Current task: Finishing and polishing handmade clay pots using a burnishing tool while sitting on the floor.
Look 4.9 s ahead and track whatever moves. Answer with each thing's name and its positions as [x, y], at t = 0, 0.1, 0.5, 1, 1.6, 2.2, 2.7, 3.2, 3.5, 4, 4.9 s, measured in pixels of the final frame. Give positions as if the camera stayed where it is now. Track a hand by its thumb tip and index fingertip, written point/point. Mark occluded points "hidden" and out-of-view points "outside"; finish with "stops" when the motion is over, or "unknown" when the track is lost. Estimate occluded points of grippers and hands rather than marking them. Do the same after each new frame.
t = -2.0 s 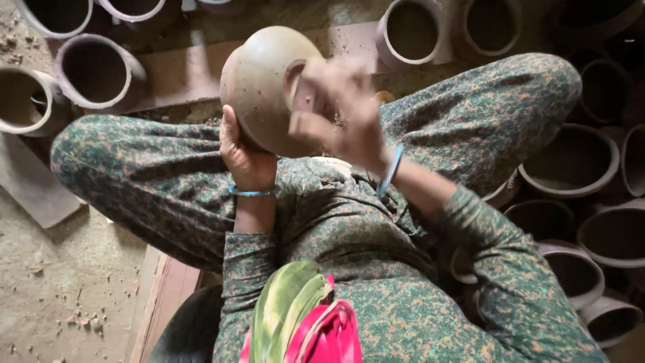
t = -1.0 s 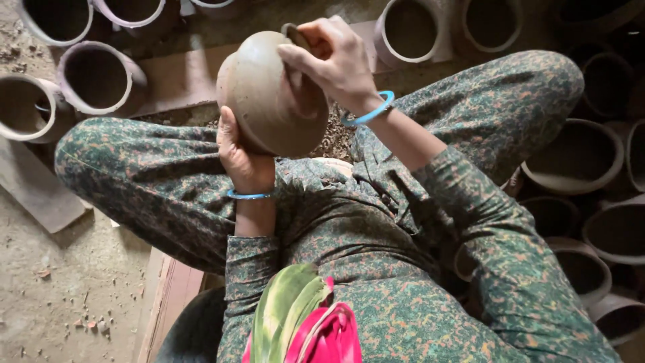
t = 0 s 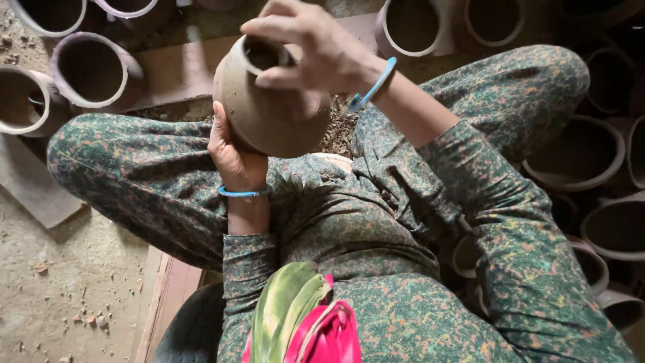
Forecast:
polished round clay pot: [270, 98] [269, 93] [246, 84] [270, 92] [237, 80] [252, 87] [249, 88] [262, 94] [271, 94] [287, 106] [336, 106]
small ring burnishing tool: [264, 54] [284, 48] [296, 146] [287, 18] [302, 135] [313, 106] [302, 93] [322, 110] [265, 148] [320, 118] [408, 71]
left hand: [210, 107]/[231, 86] [208, 110]/[230, 87] [188, 114]/[206, 87] [200, 118]/[222, 98] [182, 123]/[198, 116] [188, 126]/[206, 101] [190, 127]/[207, 100] [201, 107]/[211, 75] [216, 110]/[244, 88] [246, 123]/[257, 106] [266, 99]/[296, 87]
right hand: [266, 84]/[248, 32] [283, 74]/[272, 26] [291, 163]/[302, 118] [285, 46]/outside [296, 162]/[308, 114] [306, 137]/[300, 80] [289, 117]/[296, 62] [326, 126]/[329, 75] [263, 162]/[267, 126] outside [427, 66]/[393, 58]

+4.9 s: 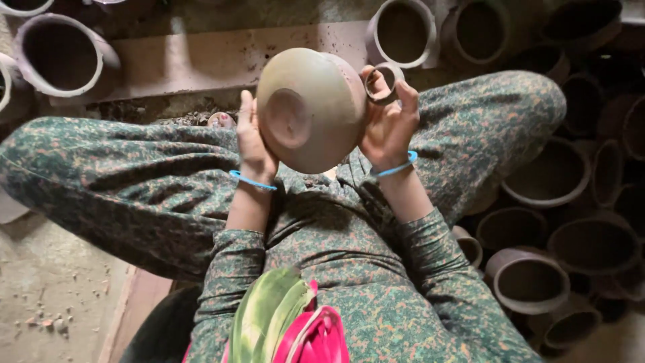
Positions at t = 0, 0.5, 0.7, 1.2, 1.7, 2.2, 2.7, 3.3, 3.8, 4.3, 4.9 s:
polished round clay pot: [311, 110] [356, 91] [362, 95] [377, 71] [371, 70] [383, 64] [367, 94] [379, 79] [399, 79] [400, 78] [554, 160]
small ring burnishing tool: [383, 83] [409, 89] [413, 99] [453, 85] [451, 80] [468, 75] [414, 96] [466, 78] hidden hidden hidden
left hand: [241, 95]/[274, 87] [377, 138]/[364, 84] [360, 80]/[353, 37] [329, 93]/[319, 72] [426, 111]/[408, 48] [318, 95]/[305, 66] [359, 62]/[366, 23] [310, 62]/[344, 53] [378, 121]/[343, 60] [392, 127]/[339, 57] [396, 28]/[414, 0]
right hand: [402, 80]/[370, 69] [422, 92]/[407, 78] [425, 103]/[407, 82] [477, 94]/[451, 66] [473, 86]/[442, 63] [492, 84]/[468, 61] [430, 104]/[412, 79] [499, 84]/[463, 81] [458, 79]/[444, 76] [475, 86]/[452, 77] [627, 218]/[618, 195]

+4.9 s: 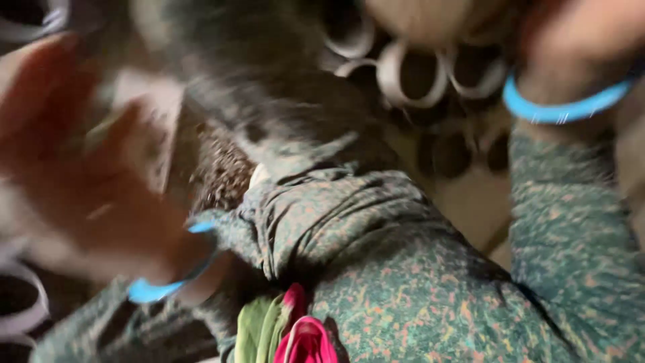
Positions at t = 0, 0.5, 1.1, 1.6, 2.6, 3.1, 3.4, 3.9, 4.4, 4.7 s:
small ring burnishing tool: hidden hidden [525, 123] [520, 175] [507, 35] outside [153, 30] [119, 102] [107, 99] [134, 119]
left hand: [11, 149]/[33, 72] [207, 61]/[216, 19] [226, 90]/[229, 73] [233, 126]/[233, 114] [315, 49]/outside outside [173, 38]/outside [125, 117]/[101, 101] [108, 110]/[100, 98] [141, 146]/[142, 124]
right hand: [537, 20]/[514, 1] [520, 77]/[527, 63] [518, 122]/[536, 111] [515, 175]/[526, 165] [451, 91]/outside [258, 26]/outside [155, 57]/outside [118, 127]/[79, 65] [105, 105]/[52, 51] [121, 112]/[22, 56]

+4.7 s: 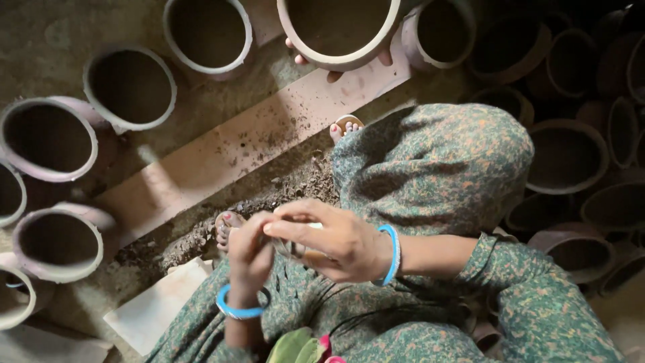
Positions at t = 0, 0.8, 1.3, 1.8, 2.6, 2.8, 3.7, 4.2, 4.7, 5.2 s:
small ring burnishing tool: [292, 242] [294, 254] [293, 251] [287, 253] [310, 244] [315, 233] [311, 164] [332, 144] [354, 125] [353, 161]
rough-rimmed pinkish clay pot: [61, 243] [61, 243] [44, 245] [108, 229] [228, 164] [244, 186] [328, 312] [322, 302] [307, 266] [295, 284]
left hand: [271, 236]/[281, 223] [152, 220]/[139, 216] [115, 227]/[80, 235] [146, 200]/[140, 201] [251, 170]/[248, 170] [235, 155]/[234, 163] [276, 232]/[288, 226] [263, 297]/[260, 277] [223, 253]/[250, 194] [214, 242]/[237, 199]
right hand: [299, 256]/[268, 225] [303, 273]/[275, 235] [303, 276]/[275, 241] [298, 276]/[268, 242] [317, 260]/[293, 227] [318, 248]/[299, 213] [302, 179]/[304, 156] [320, 153]/[291, 153] [373, 131]/[346, 100] [352, 170]/[330, 142]

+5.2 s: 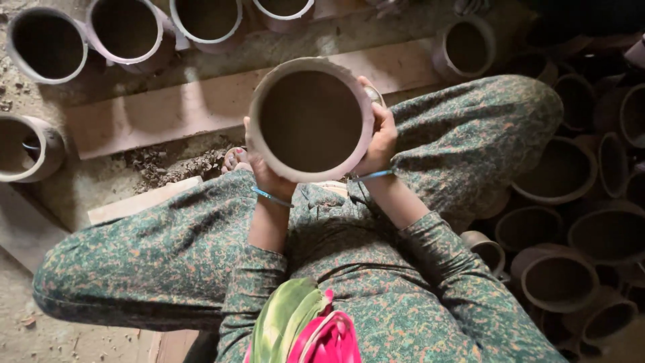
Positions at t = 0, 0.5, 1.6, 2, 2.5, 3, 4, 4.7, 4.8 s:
small ring burnishing tool: [374, 98] [369, 107] [356, 110] [361, 85] [353, 103] [364, 102] [336, 170] stops
rough-rimmed pinkish clay pot: [310, 119] [310, 120] [290, 129] [302, 134] [285, 113] [292, 120] [266, 121] stops
left hand: [242, 124]/[272, 99] [270, 142]/[274, 114] [242, 143]/[246, 105] [243, 140]/[257, 107] [276, 149]/[235, 109] [262, 148]/[261, 124] [229, 140]/[234, 116] [225, 144]/[228, 116] [226, 144]/[228, 115]
right hand: [371, 104]/[360, 77] [373, 115]/[366, 89] [356, 125]/[348, 96] [360, 94]/[353, 86] [353, 106]/[345, 99] [366, 115]/[362, 86] [345, 185]/[319, 149] [332, 184]/[325, 156] [333, 182]/[322, 155]

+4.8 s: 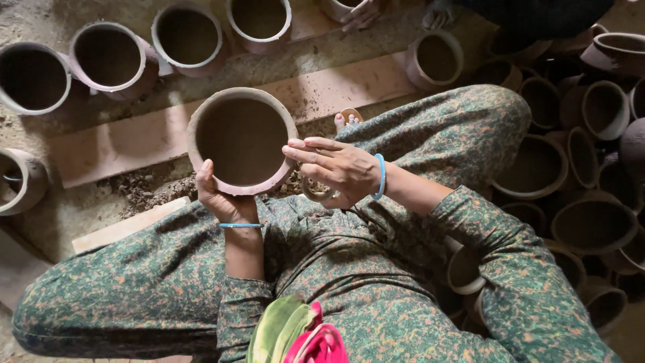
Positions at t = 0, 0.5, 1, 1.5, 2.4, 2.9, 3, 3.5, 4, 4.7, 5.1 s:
small ring burnishing tool: [319, 186] [322, 188] [333, 96] [310, 117] [312, 145] [337, 133] [334, 122] [298, 129] [293, 143] [327, 117] [305, 126]
rough-rimmed pinkish clay pot: [244, 141] [250, 143] [272, 145] [295, 169] [310, 183] [246, 132] [256, 144] [293, 173] [296, 179] [274, 152] [292, 168]
left hand: [207, 164]/[207, 136] [215, 163]/[214, 138] [227, 162]/[231, 126] [256, 178]/[250, 132] [283, 186]/[282, 143] [213, 161]/[204, 124] [222, 164]/[212, 124] [259, 186]/[253, 135] [262, 185]/[260, 141] [241, 174]/[219, 129] [263, 186]/[248, 131]
right hand: [316, 195]/[303, 169] [326, 200]/[304, 171] [334, 112]/[326, 72] [318, 132]/[286, 102] [310, 163]/[277, 144] [334, 142]/[327, 125] [336, 128]/[331, 99] [309, 140]/[276, 116] [292, 155]/[266, 141] [330, 127]/[324, 91] [313, 135]/[281, 108]

